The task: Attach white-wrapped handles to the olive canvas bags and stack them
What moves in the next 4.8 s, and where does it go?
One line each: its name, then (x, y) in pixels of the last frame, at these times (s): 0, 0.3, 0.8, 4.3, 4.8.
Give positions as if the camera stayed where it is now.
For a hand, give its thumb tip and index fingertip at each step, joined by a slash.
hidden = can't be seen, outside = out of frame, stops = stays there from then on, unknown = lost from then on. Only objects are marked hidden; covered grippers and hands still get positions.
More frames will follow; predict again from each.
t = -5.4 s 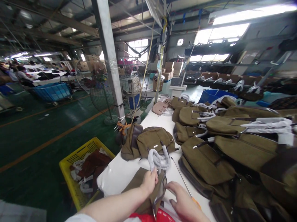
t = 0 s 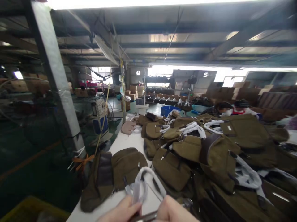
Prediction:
olive canvas bag with white-wrapped handles: (148, 216) outside outside (151, 133) (157, 131)
left hand: (143, 198)/(140, 213) (137, 182)/(135, 199) (125, 197)/(128, 218) (143, 113)/(143, 114) (134, 190)/(137, 184)
right hand: outside (161, 208)/(154, 200) outside unknown

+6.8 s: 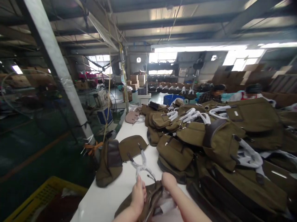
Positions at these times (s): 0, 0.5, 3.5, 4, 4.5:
olive canvas bag with white-wrapped handles: (145, 204) (139, 206) (167, 113) (169, 120) (169, 120)
olive canvas bag with white-wrapped handles: (132, 147) (132, 147) (132, 147) (135, 146) (148, 200)
left hand: (139, 176)/(143, 189) (132, 171)/(136, 183) (156, 124)/(157, 122) (137, 161)/(140, 159) (147, 187)/(150, 180)
right hand: (160, 180)/(161, 182) (148, 201)/(145, 195) unknown

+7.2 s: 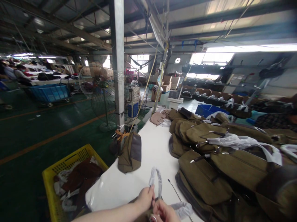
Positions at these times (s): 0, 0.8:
left hand: (155, 180)/(154, 197) (160, 203)/(156, 192)
right hand: (150, 215)/(157, 216) (166, 211)/(162, 215)

